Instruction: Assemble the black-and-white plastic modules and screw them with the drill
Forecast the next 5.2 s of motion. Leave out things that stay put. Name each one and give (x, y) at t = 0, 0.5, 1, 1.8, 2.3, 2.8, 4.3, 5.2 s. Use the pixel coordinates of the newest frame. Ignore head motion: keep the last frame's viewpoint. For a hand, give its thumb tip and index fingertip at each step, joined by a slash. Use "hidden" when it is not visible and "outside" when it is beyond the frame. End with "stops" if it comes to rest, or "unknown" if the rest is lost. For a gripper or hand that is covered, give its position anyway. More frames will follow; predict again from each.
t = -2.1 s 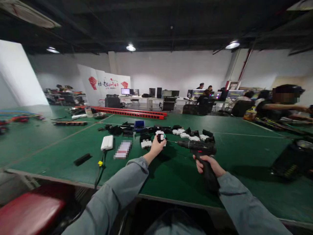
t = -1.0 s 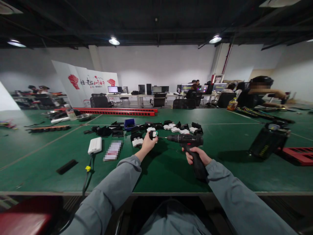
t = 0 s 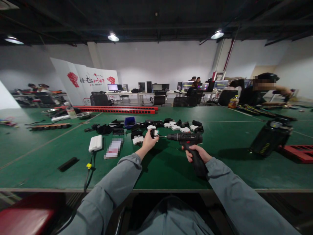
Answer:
black cordless drill: (191, 144) (191, 145) (191, 144) (191, 144) (191, 144) (191, 144) (204, 135) (191, 136)
black-and-white plastic module: (155, 133) (154, 133) (154, 133) (154, 133) (154, 133) (154, 133) (157, 135) (160, 138)
left hand: (158, 137)/(154, 130) (158, 137)/(152, 129) (158, 136)/(152, 129) (158, 137)/(152, 128) (158, 136)/(152, 128) (158, 137)/(152, 128) (160, 139)/(156, 129) (162, 142)/(160, 132)
right hand: (189, 147)/(183, 148) (190, 147)/(183, 147) (190, 147)/(184, 148) (190, 147)/(184, 148) (190, 147)/(185, 148) (190, 147)/(186, 148) (196, 140)/(197, 138) (189, 144)/(191, 135)

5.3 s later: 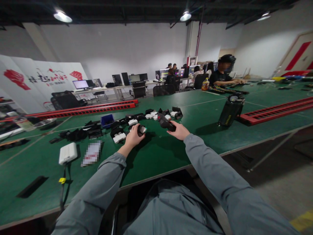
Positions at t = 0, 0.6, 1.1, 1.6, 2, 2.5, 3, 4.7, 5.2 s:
black cordless drill: (167, 123) (168, 134) (167, 133) (166, 133) (167, 133) (170, 132) stops
black-and-white plastic module: (141, 131) (142, 131) (147, 131) (149, 127) (145, 129) (145, 129) (137, 134) hidden hidden
black plastic cover plate: hidden hidden hidden hidden hidden (135, 126) (132, 128) (136, 131) (138, 133)
left hand: (144, 134)/(140, 124) (145, 135)/(141, 124) (148, 135)/(145, 124) (150, 130)/(149, 123) (141, 126)/(138, 120) (136, 129)/(132, 127) (134, 131)/(132, 128) (136, 132)/(139, 127) (137, 137)/(138, 130)
right hand: (168, 132)/(168, 122) (174, 138)/(171, 131) (173, 133)/(173, 130) (172, 133)/(173, 130) (174, 127)/(176, 128) (145, 149)/(149, 150) (136, 138)/(138, 134) unknown

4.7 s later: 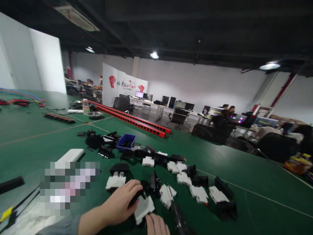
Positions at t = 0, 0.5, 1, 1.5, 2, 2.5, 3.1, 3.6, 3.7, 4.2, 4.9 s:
black-and-white plastic module: hidden hidden (143, 210) (147, 208) (145, 203) (145, 212) (146, 213) (143, 222) (144, 219) (129, 196) (133, 194)
black plastic cover plate: (137, 196) (139, 197) (135, 193) (140, 189) (132, 179) (132, 186) (135, 195) (138, 207) (138, 208) (134, 199) (138, 198)
left hand: (135, 199)/(145, 190) (134, 204)/(143, 193) (137, 196)/(141, 189) (137, 198)/(138, 179) (132, 186)/(134, 173) (128, 177)/(134, 186) (134, 188)/(137, 186) (137, 209)/(145, 192) (137, 211)/(145, 193) (131, 190)/(137, 191) (135, 200)/(138, 196)

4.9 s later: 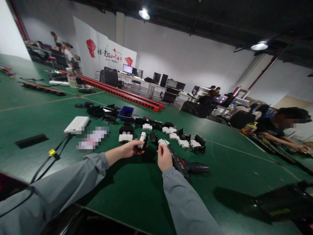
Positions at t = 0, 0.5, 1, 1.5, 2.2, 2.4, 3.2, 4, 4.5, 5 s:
black-and-white plastic module: (142, 140) (142, 142) (142, 142) (145, 144) (146, 147) stops
left hand: (144, 142)/(145, 142) (145, 145)/(146, 143) (146, 146)/(146, 144) (149, 149)/(147, 142) (148, 157)/(148, 141) stops
right hand: (160, 147)/(158, 147) (154, 151)/(152, 147) (155, 150)/(153, 145) (159, 147)/(157, 145) (149, 152)/(150, 149) (149, 151)/(151, 150) (149, 151)/(151, 154) stops

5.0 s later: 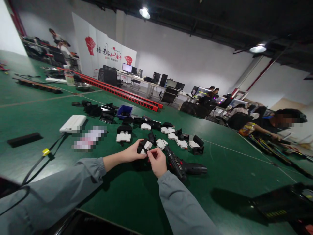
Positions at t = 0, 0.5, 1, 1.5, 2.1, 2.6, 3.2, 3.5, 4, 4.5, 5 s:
black-and-white plastic module: (146, 147) (147, 148) (136, 138) (135, 139) (138, 140) (139, 141) (147, 147) (146, 146) (147, 147) (140, 142) (135, 138)
black plastic cover plate: (141, 146) (142, 147) (139, 139) (139, 140) (142, 142) (143, 142) (143, 145) (143, 144) (143, 145) (143, 143) (138, 139)
left hand: (147, 155)/(147, 141) (147, 154)/(148, 142) (136, 136)/(141, 137) (136, 136)/(142, 138) (138, 139)/(143, 140) (139, 139)/(143, 141) (146, 149)/(146, 144) (147, 149)/(146, 145) (147, 150)/(147, 145) (141, 141)/(141, 141) (137, 136)/(136, 137)
right hand: (148, 151)/(150, 154) (148, 152)/(150, 154) (155, 156)/(153, 152) (154, 160)/(153, 158) (153, 158)/(153, 159) (152, 158)/(152, 159) (150, 152)/(149, 151) (150, 152)/(149, 151) (150, 153)/(149, 152) (151, 152)/(149, 151) (140, 151)/(143, 151)

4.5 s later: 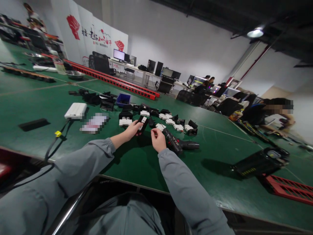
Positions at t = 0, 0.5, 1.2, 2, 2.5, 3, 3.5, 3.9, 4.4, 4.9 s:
black-and-white plastic module: (142, 124) (137, 121) (143, 123) (146, 128) (147, 128) (148, 127) (148, 129) (149, 128) (148, 128) (146, 128)
black plastic cover plate: (145, 125) (140, 122) (139, 122) (143, 127) stops
left hand: (143, 123)/(143, 124) (139, 119)/(138, 120) (145, 126)/(143, 123) (148, 131)/(147, 128) (149, 132)/(148, 129) (148, 131)/(148, 128) stops
right hand: (152, 132)/(151, 131) (142, 132)/(145, 133) (150, 126)/(149, 126) (147, 128)/(147, 128) (148, 128)/(147, 128) (148, 129)/(147, 129) (149, 130)/(148, 129) (149, 130)/(153, 122) (148, 130)/(150, 124) (148, 131)/(150, 122)

